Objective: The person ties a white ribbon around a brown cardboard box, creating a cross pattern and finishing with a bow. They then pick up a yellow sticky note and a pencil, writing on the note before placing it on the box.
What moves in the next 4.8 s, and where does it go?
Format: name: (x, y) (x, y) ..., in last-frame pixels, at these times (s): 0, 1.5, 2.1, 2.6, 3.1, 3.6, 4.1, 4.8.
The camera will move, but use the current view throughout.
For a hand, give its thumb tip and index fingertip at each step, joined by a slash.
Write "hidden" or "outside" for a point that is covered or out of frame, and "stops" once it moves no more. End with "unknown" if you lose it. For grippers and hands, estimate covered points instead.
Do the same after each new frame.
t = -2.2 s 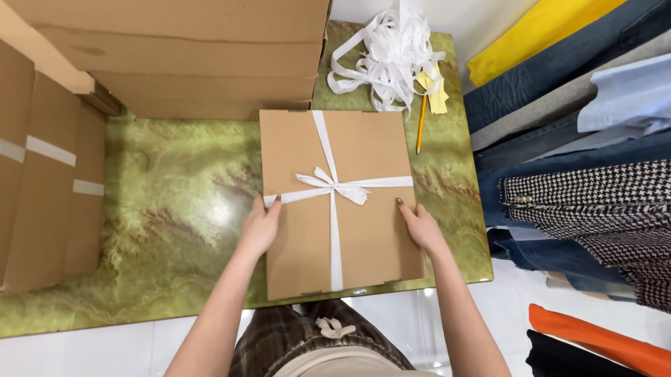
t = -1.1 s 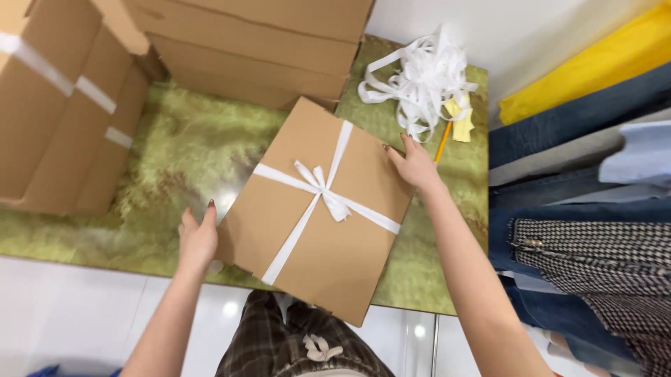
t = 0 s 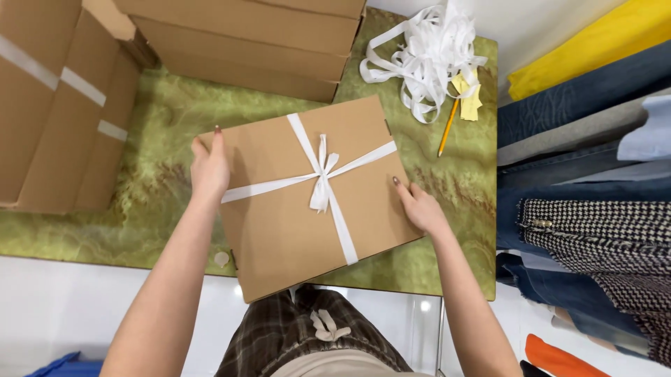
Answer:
brown cardboard box with white ribbon bow: (312, 190) (321, 153) stops
yellow sticky note: (471, 102) (471, 102) (470, 98) (466, 108) (419, 139) (392, 168) (395, 158) (401, 156)
yellow-orange pencil: (449, 126) (449, 126) (449, 126) (449, 126) (449, 126) (449, 126) (449, 126) (467, 122)
left hand: (218, 129)/(197, 140) (422, 100)/(418, 81) (415, 95)/(415, 77) (406, 98)/(404, 80) (385, 111)/(383, 96) (372, 164)/(379, 146) (379, 187)/(385, 165) (386, 190)/(390, 163)
right hand: (394, 183)/(403, 196) (482, 103)/(489, 104) (477, 96)/(486, 101) (482, 110)/(485, 113) (453, 137)/(452, 132) (424, 156)/(419, 151) (427, 142)/(423, 131) (462, 136)/(471, 139)

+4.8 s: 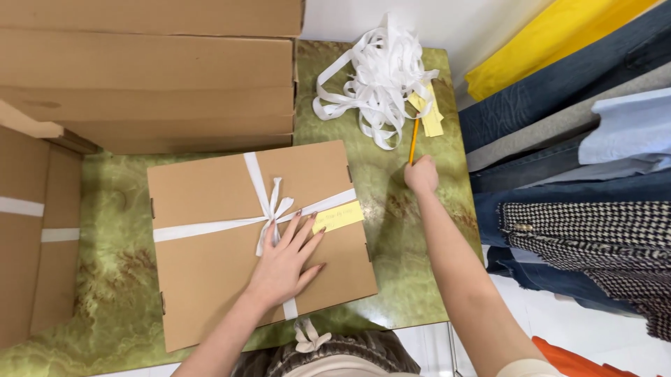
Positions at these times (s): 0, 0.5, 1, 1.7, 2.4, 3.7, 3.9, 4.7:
yellow-orange pencil: (413, 145) (406, 172) (402, 203) (357, 215) (356, 214) (354, 228) stops
right hand: (408, 164)/(418, 165) (404, 194)/(408, 194) (423, 208)/(421, 205) (370, 206)/(371, 205) (345, 215)/(344, 215) (323, 219)/(325, 228) (321, 221)/(327, 235) (321, 221)/(328, 237)

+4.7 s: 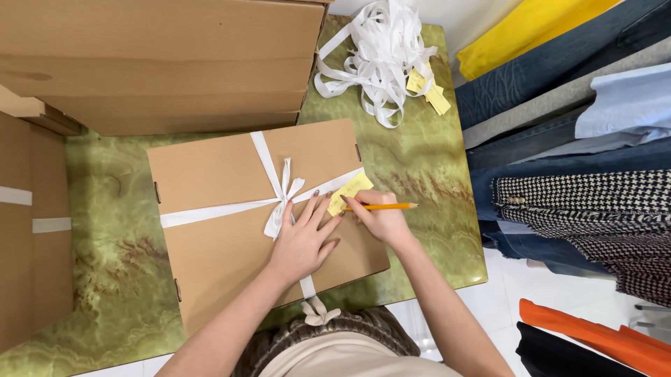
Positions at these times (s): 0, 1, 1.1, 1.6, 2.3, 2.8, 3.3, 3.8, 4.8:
yellow-orange pencil: (381, 206) (375, 198) (374, 196) (375, 204) (374, 198) (372, 194) (378, 205) (380, 204) (385, 197)

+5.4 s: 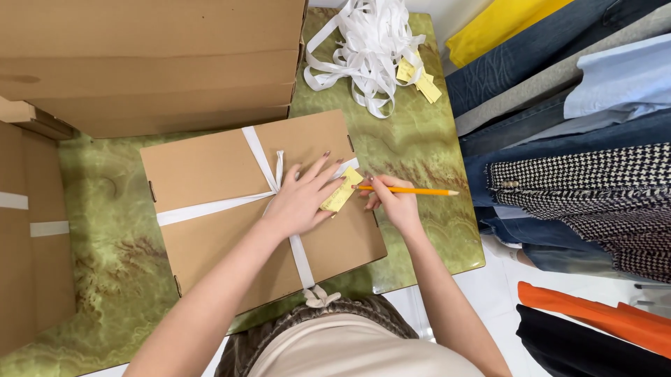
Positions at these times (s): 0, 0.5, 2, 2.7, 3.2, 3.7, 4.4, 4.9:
yellow-orange pencil: (406, 191) (387, 200) (367, 209) (377, 202) (370, 212) (383, 201) (375, 207) (377, 200)
right hand: (370, 180)/(362, 186) (352, 194)/(351, 198) (336, 202)/(344, 212) (346, 196)/(352, 203) (338, 205)/(345, 214) (348, 196)/(354, 205) (339, 203)/(346, 213) (342, 198)/(347, 207)

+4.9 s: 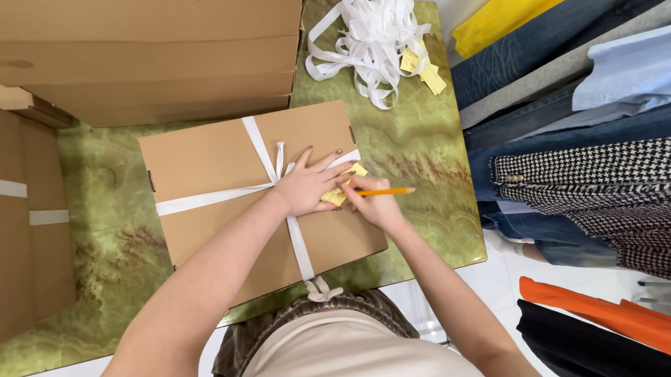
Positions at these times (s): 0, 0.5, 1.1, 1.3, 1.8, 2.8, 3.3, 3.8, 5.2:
yellow-orange pencil: (379, 192) (387, 185) (378, 203) (389, 188) (385, 195) (438, 179) (365, 192) (377, 187) (404, 173)
left hand: (338, 208)/(349, 175) (339, 208)/(349, 175) (337, 207)/(349, 175) (340, 208)/(349, 175) (339, 208)/(348, 175) (346, 210)/(348, 169) (328, 234)/(326, 207) stops
right hand: (343, 188)/(348, 198) (350, 180)/(356, 191) (342, 194)/(346, 203) (353, 182)/(357, 193) (349, 187)/(354, 197) (404, 157)/(394, 169) (357, 172)/(321, 183) (355, 172)/(333, 174) (388, 159)/(367, 152)

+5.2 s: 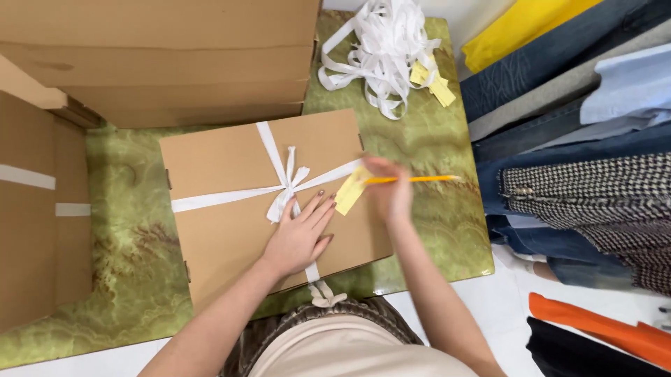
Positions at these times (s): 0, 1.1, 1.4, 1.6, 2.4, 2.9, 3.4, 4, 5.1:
yellow sticky note: (352, 190) (352, 190) (352, 191) (352, 191) (344, 197) (340, 201) (333, 206) (340, 201) (344, 199)
yellow-orange pencil: (409, 179) (468, 168) (437, 173) (443, 173) (441, 181) (383, 184) (363, 189) (378, 173) (391, 175)
left hand: (331, 237)/(334, 207) (331, 237)/(334, 208) (339, 242)/(339, 210) (354, 242)/(353, 211) (334, 244)/(334, 217) stops
right hand: (393, 165)/(373, 158) (455, 154)/(436, 142) (427, 172)/(426, 158) (434, 171)/(461, 140) (420, 164)/(424, 174) (391, 166)/(352, 169) (370, 169)/(332, 172) (386, 154)/(349, 156) (398, 158)/(362, 158)

